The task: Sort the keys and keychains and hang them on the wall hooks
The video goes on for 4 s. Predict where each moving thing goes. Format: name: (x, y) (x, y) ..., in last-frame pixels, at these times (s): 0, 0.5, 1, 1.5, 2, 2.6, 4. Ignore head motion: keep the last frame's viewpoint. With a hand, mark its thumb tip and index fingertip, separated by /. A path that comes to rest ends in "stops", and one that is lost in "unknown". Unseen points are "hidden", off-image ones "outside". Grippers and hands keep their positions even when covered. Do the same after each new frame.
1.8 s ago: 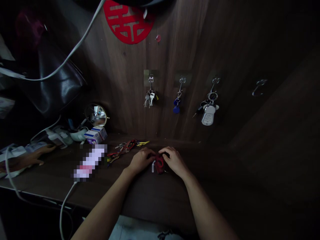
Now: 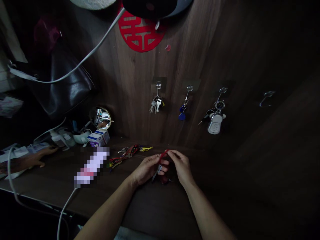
key with red loop strap: (161, 161) (165, 158) (243, 147) (288, 122) (270, 113) (262, 118) (256, 118)
multicolored braided cord keychain: (123, 156) (123, 156) (123, 156) (123, 156) (123, 156) (123, 156) (118, 160)
left hand: (160, 157)/(166, 157) (158, 155)/(158, 155) (161, 157)/(161, 156) (165, 157)/(162, 156) (164, 157)/(161, 156) (163, 157)/(161, 156) (133, 154)/(134, 146)
right hand: (169, 151)/(167, 151) (175, 152)/(176, 147) (243, 142)/(245, 138) (287, 114)/(296, 109) (261, 109)/(276, 102) (246, 127)/(258, 123) (183, 160)/(180, 160)

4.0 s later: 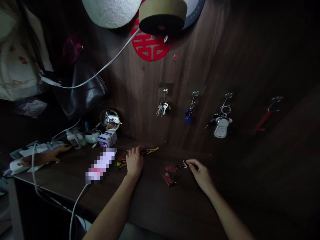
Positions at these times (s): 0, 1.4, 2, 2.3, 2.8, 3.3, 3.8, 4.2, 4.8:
keys with black strap: hidden hidden hidden (162, 157) (172, 163) (176, 164) (173, 165) (204, 158) (280, 147)
multicolored braided cord keychain: (125, 161) (163, 165) stops
left hand: (140, 155)/(141, 147) (141, 155)/(142, 145) (148, 153)/(149, 150) (161, 155)/(160, 154) (173, 163)/(169, 165) (171, 161)/(171, 156) (169, 159)/(167, 159) (170, 159)/(169, 161) (174, 160)/(171, 162)
right hand: (189, 163)/(186, 163) (189, 163)/(186, 163) (189, 163)/(186, 163) (190, 160)/(187, 159) (171, 169)/(173, 166) (177, 166)/(175, 164) (174, 165)/(174, 166) (200, 156)/(201, 157) (272, 139)/(278, 142)

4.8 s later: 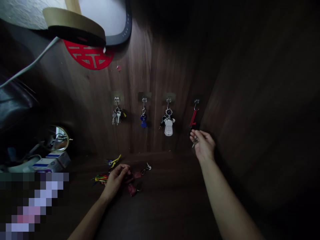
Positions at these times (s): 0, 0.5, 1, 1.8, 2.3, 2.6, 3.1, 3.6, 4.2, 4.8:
keys with black strap: (194, 136) (197, 120) (200, 118) (196, 120) (191, 123) stops
key with yellow loop cord: (114, 161) (114, 161) (114, 161) (114, 161) (114, 161) (114, 161) (116, 159) (115, 167) (126, 168) (133, 174)
left hand: (130, 167)/(130, 169) (130, 167)/(129, 169) (130, 166)/(130, 169) (129, 166)/(129, 169) (128, 168)/(129, 170) (118, 166)/(120, 167) (112, 171)/(114, 158) (110, 169)/(115, 166) (123, 170)/(122, 161) (129, 173)/(132, 167)
right hand: (195, 130)/(199, 131) (195, 113)/(200, 114) (199, 113)/(204, 115) (189, 127)/(194, 127) (171, 149)/(174, 147) (151, 159)/(153, 158) (145, 165)/(146, 165) (146, 163)/(147, 163) (142, 167)/(139, 160) (135, 169)/(134, 169)

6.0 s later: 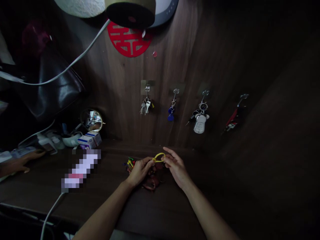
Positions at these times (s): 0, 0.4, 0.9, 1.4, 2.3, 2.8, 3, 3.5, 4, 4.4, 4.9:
key with yellow loop cord: (158, 159) (189, 154) (240, 126) (239, 116) (233, 118) stops
multicolored braided cord keychain: (146, 177) (146, 177) (146, 177) (146, 177) (146, 177) (146, 177) (146, 177) (146, 177) (129, 171) (125, 169) (125, 169)
left hand: (154, 161)/(158, 163) (155, 161)/(157, 162) (156, 161)/(157, 163) (155, 160)/(156, 162) (154, 160)/(156, 162) (154, 161)/(156, 163) (153, 160)/(156, 164) (150, 159)/(153, 161) (144, 158)/(147, 159) (155, 163)/(159, 159) (157, 165)/(159, 165)
right hand: (164, 158)/(164, 149) (197, 149)/(197, 146) (250, 125)/(246, 116) (249, 113)/(242, 102) (226, 138)/(230, 125) (189, 152)/(184, 148) (179, 157)/(174, 154) (168, 166)/(162, 163) (168, 162)/(165, 156) (166, 158)/(166, 152) (161, 163)/(158, 158)

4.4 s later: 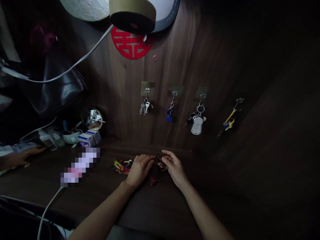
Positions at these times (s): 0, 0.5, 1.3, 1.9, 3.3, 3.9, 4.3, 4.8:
red tag keychain with metal clasp: (159, 161) (156, 162) (159, 160) (165, 158) (172, 125) (170, 117) (168, 120) (169, 120)
left hand: (152, 162)/(156, 158) (154, 164)/(156, 163) (159, 170)/(159, 157) (155, 162)/(158, 164) (153, 161)/(153, 170) stops
right hand: (163, 157)/(163, 152) (158, 162)/(155, 157) (159, 161)/(158, 162) (172, 152)/(172, 153) (177, 110)/(179, 111) (171, 103)/(175, 103) (173, 115)/(176, 115) (171, 144)/(172, 143)

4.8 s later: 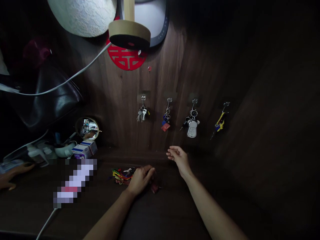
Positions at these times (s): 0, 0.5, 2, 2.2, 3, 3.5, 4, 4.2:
dark red tag with key ring: (155, 187) (155, 187) (155, 178) (155, 173) (152, 171) (153, 170) (155, 170) (157, 177)
left hand: (154, 168)/(155, 177) (154, 168)/(153, 177) (152, 169)/(153, 174) (154, 170)/(156, 171) (152, 166)/(151, 172) (153, 166)/(152, 172) (154, 167)/(158, 167) (153, 166)/(160, 167)
right hand: (169, 149)/(171, 148) (166, 166)/(164, 166) (160, 167)/(159, 169) (160, 167)/(158, 166) (160, 166)/(158, 164) (159, 167)/(156, 162) (159, 165)/(158, 167) (162, 161)/(162, 165)

